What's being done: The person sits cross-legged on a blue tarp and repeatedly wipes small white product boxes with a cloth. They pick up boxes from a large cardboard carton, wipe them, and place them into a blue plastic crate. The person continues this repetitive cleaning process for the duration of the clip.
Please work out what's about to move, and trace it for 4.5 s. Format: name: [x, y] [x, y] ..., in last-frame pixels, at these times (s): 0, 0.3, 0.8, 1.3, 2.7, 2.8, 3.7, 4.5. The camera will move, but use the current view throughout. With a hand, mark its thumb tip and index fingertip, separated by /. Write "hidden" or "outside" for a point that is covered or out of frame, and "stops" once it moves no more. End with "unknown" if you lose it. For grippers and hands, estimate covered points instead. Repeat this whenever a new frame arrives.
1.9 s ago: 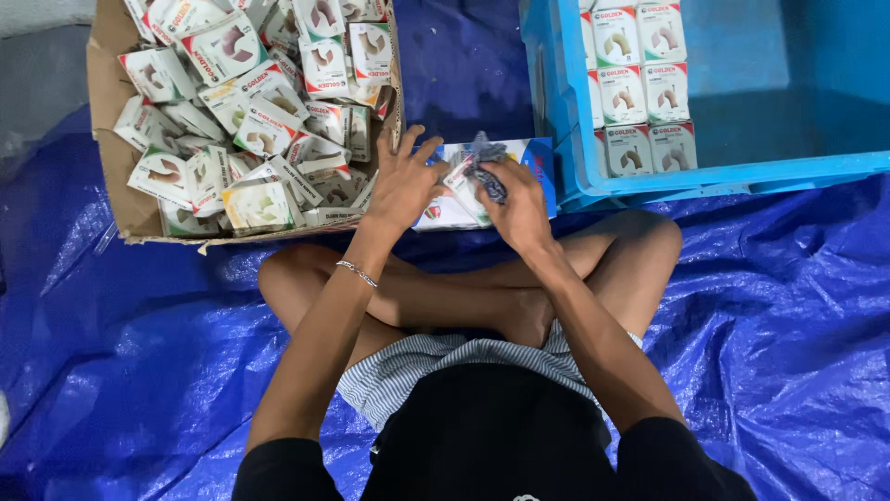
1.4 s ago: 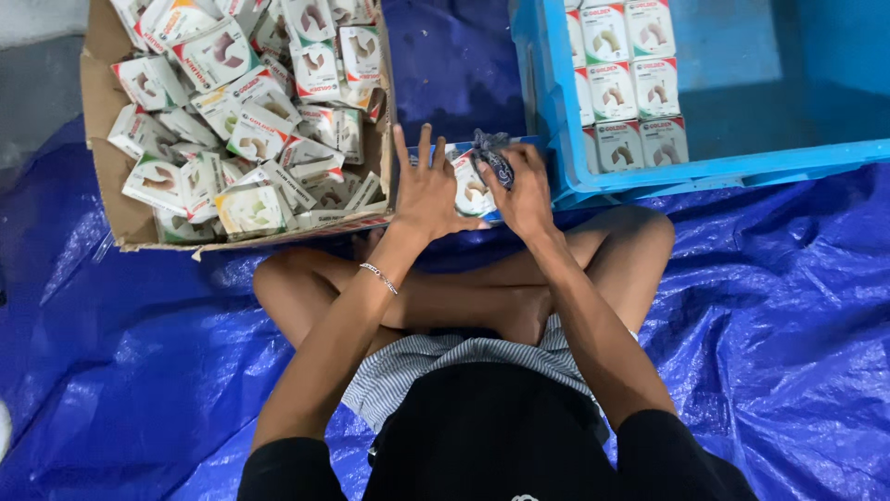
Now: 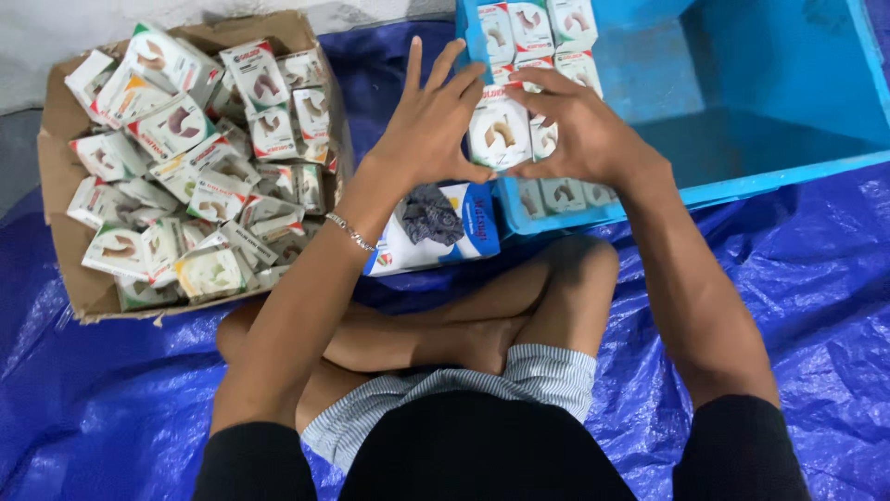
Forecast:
stack of small white product boxes: [501, 132] [529, 92] [523, 85] [517, 83] hidden hidden hidden hidden
stack of small white product boxes: hidden hidden hidden hidden [283, 137] [289, 139] [275, 165] [388, 213]
left hand: [493, 179]/[478, 85] [519, 134]/[507, 57] [513, 119]/[501, 108] [502, 102]/[486, 118] [259, 142]/[269, 145] [272, 144]/[278, 143] [274, 140]/[246, 138] [380, 253]/[367, 183]
right hand: [513, 176]/[501, 91] [541, 133]/[533, 58] [523, 124]/[508, 70] [516, 113]/[516, 107] [280, 137]/[299, 141] [304, 150]/[308, 151] [274, 205]/[290, 129] [409, 254]/[395, 171]

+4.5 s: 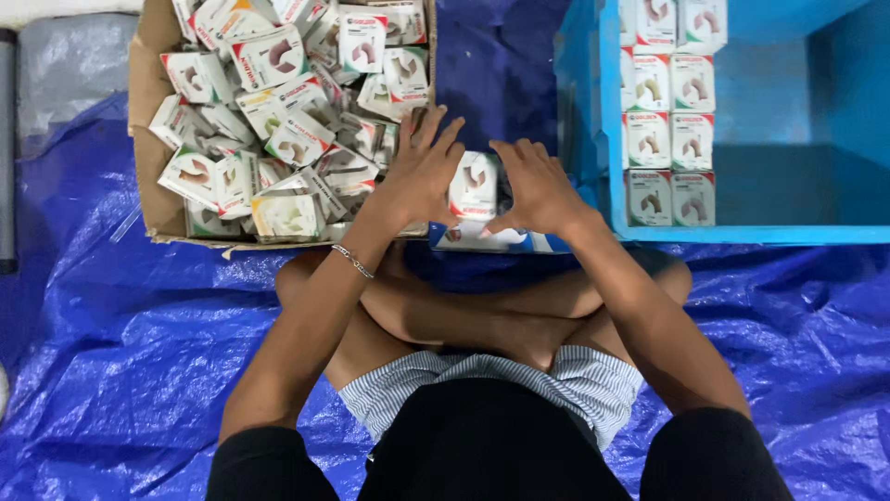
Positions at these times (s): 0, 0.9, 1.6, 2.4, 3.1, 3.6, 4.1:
dark patterned cloth: hidden [487, 191] [483, 208] [512, 201] [498, 190] [508, 190] [515, 195]
stack of small white product boxes: [474, 185] [478, 202] [486, 200] stops
left hand: [456, 225]/[458, 150] [472, 236]/[472, 172] stops
right hand: [488, 231]/[492, 143] [480, 205]/[480, 180] [475, 227]/[473, 214] [498, 215]/[501, 198] [486, 198]/[486, 186] [491, 198]/[492, 188] [500, 202]/[502, 191]

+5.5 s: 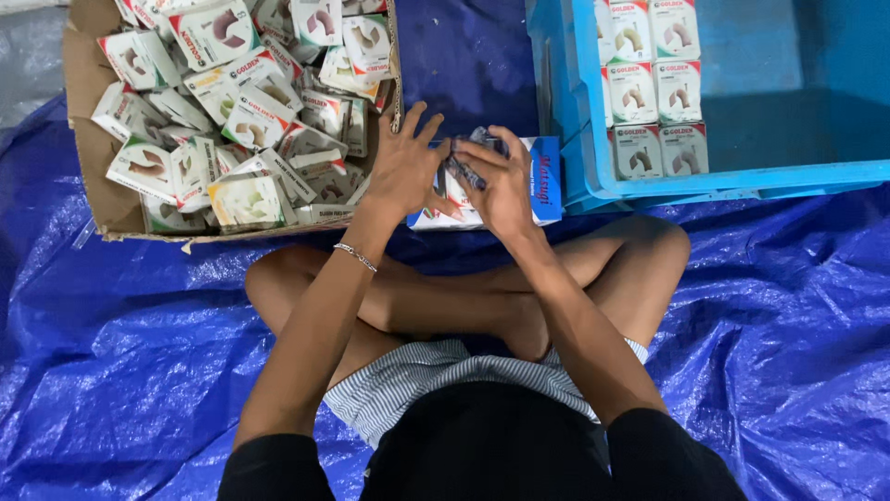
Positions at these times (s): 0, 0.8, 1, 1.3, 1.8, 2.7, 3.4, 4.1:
dark patterned cloth: [476, 157] [509, 183] [511, 207] [501, 148] [512, 214] [511, 214] [511, 210] [504, 162]
right hand: [454, 167]/[456, 157] [496, 175]/[509, 174] [499, 198]/[508, 199] [491, 140]/[497, 141] [499, 199]/[511, 196] [499, 194]/[505, 190] [499, 191]/[505, 191] [488, 148]/[489, 146]

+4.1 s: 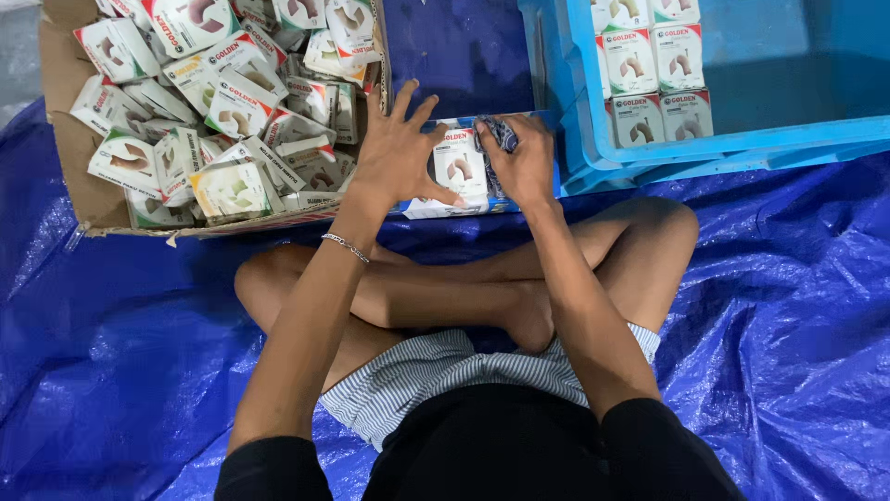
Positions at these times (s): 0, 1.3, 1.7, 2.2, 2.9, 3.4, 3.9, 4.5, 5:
dark patterned cloth: [498, 138] [500, 194] [509, 132] [508, 201] [505, 208] [505, 143] [500, 207] [451, 174] [456, 159]
left hand: [462, 205]/[443, 129] [470, 191]/[424, 128] [465, 189]/[433, 139] [464, 189]/[433, 139] [463, 192]/[435, 136] [472, 202]/[431, 122] [462, 208]/[437, 125] [446, 210]/[442, 119] [450, 208]/[438, 126]
right hand: [480, 124]/[481, 122] [482, 179]/[501, 166] [493, 121]/[505, 116] [492, 177]/[500, 172] [490, 188]/[503, 185] [488, 126]/[496, 124] [486, 192]/[492, 183] [442, 196]/[447, 176] [445, 170]/[445, 151]

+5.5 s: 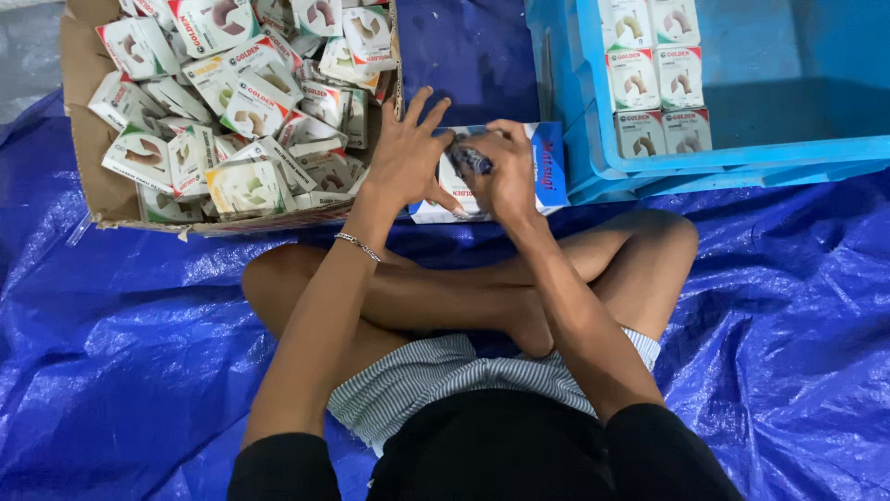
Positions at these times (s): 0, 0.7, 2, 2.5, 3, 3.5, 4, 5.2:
dark patterned cloth: [471, 157] [468, 190] [487, 189] [507, 171] [508, 159] [486, 140] [495, 172] [490, 180]
left hand: [458, 212]/[448, 134] [454, 210]/[445, 136] [457, 208]/[439, 139] [480, 198]/[441, 169] [477, 146]/[459, 127] [458, 211]/[452, 145] [459, 210]/[447, 141] [462, 206]/[454, 136]
right hand: [462, 160]/[460, 143] [450, 204]/[458, 179] [472, 203]/[475, 177] [496, 199]/[492, 158] [479, 147]/[501, 155] [478, 144]/[476, 125] [483, 185]/[485, 157] [474, 187]/[477, 166]

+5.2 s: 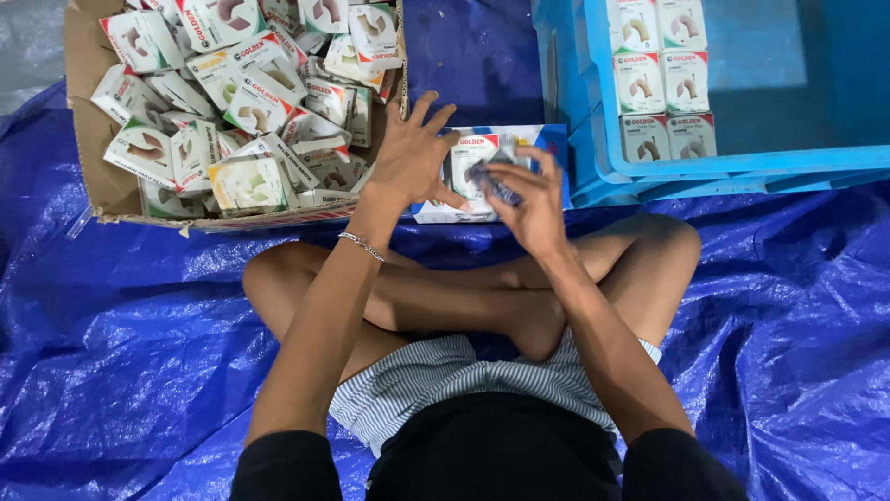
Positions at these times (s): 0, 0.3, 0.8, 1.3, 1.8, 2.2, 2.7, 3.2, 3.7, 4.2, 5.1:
dark patterned cloth: [494, 182] [472, 164] [488, 148] [498, 161] [496, 177] [469, 173] [482, 149] [497, 152] [495, 183] [482, 190] [494, 148]
right hand: [477, 189]/[481, 169] [450, 172]/[456, 160] [466, 163]/[474, 139] [481, 165]/[487, 156] [477, 195]/[485, 172] [457, 189]/[460, 171] [465, 161]/[468, 144] [474, 161]/[485, 145] [477, 195]/[484, 183] [466, 202]/[470, 184] [473, 155]/[480, 144]

